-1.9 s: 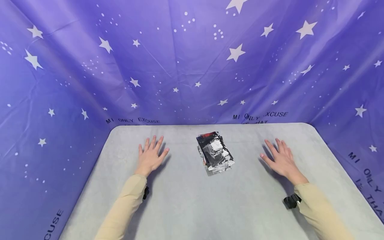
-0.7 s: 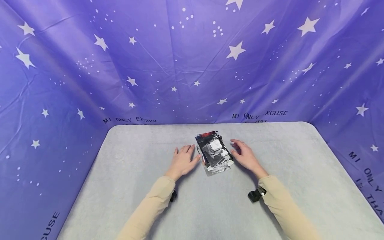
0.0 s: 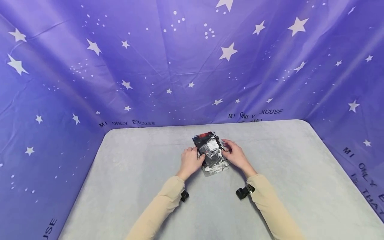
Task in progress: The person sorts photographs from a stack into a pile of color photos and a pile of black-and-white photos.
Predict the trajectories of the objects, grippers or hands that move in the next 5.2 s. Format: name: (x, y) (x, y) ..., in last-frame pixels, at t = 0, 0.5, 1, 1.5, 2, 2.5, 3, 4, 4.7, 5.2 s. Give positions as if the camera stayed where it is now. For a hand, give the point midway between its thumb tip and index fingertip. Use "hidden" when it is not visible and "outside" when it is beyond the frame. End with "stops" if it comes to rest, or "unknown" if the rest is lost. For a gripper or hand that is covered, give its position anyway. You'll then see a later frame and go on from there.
dark black-and-white photo: (212, 151) (213, 152) (216, 150) (224, 150) (235, 152) (244, 155) (251, 159) stops
left hand: (204, 153) (204, 151) (207, 149) (216, 151) (228, 153) (238, 156) (245, 160) (246, 162) (247, 164) (234, 159)
right hand: (225, 146) (225, 147) (228, 149) (237, 149) (248, 151) (258, 155) (266, 159) (267, 161) (266, 159) (260, 155)

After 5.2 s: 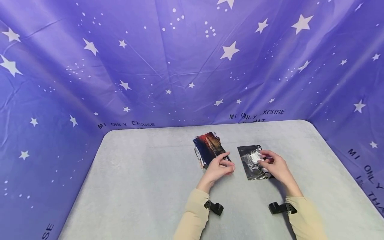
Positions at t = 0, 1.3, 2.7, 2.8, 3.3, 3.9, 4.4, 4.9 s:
red and blue night cityscape photo: (210, 148) (209, 148) (206, 153) (206, 153) (203, 152) (197, 153) (187, 155) (179, 158)
left hand: (236, 161) (202, 155) (203, 157) (202, 158) (199, 157) (190, 157) (179, 159) (171, 162)
right hand: (263, 157) (228, 148) (214, 157) (214, 156) (216, 153) (209, 154) (198, 156) (189, 160)

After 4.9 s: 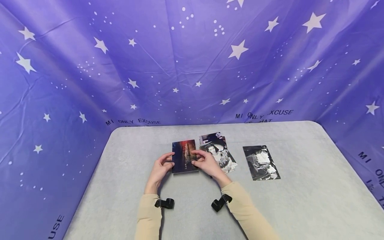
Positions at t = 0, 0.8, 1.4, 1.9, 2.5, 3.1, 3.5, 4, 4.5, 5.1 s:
red and blue night cityscape photo: (185, 156) (174, 160) stops
left hand: (176, 160) (167, 163) (165, 163) (166, 163) (171, 163) (180, 161) (187, 162) (196, 162) (204, 163) (207, 161)
right hand: (194, 159) (184, 164) (182, 166) (182, 166) (195, 161) (208, 154) (216, 153) (226, 153) (229, 155) (229, 158)

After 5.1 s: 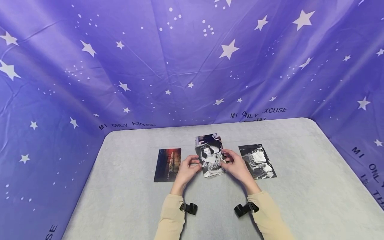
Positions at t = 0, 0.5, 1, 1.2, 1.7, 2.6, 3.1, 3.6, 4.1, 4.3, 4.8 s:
black-and-white photo of a woman in a ruffled dress: (212, 160) (212, 162) (215, 163) (217, 163) (226, 163) (249, 160) (255, 160) (256, 161) stops
left hand: (202, 163) (201, 163) (205, 162) (208, 163) (216, 163) (240, 160) (247, 161) (247, 162) (247, 164) (245, 163) (231, 162)
right hand: (224, 158) (224, 161) (227, 161) (229, 161) (237, 161) (260, 158) (267, 159) (268, 160) (268, 160) (268, 158) (259, 158)

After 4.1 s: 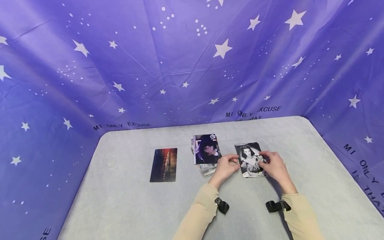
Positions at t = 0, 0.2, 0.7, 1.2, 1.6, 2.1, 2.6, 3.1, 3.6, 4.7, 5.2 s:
purple-toned color portrait photo: (207, 149) (207, 149) (207, 149) (207, 149) (207, 149) (207, 149) (205, 149) (205, 149) (204, 152) (196, 158) (185, 160)
left hand: (242, 162) (241, 162) (226, 161) (216, 159) (206, 156) (195, 154) (193, 151) (192, 148) (191, 150) (187, 160) (177, 162)
right hand: (263, 158) (263, 157) (254, 156) (243, 157) (235, 157) (226, 157) (221, 152) (221, 151) (222, 149) (211, 157) (200, 160)

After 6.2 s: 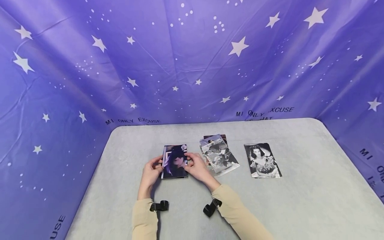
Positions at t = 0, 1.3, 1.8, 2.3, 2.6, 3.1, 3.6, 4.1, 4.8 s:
left hand: (165, 163) (162, 161) (166, 160) (174, 159) (181, 160) (192, 161) (206, 161) (209, 162) (209, 161)
right hand: (188, 162) (189, 160) (198, 157) (210, 154) (221, 151) (231, 148) (236, 150) (235, 152) (234, 154)

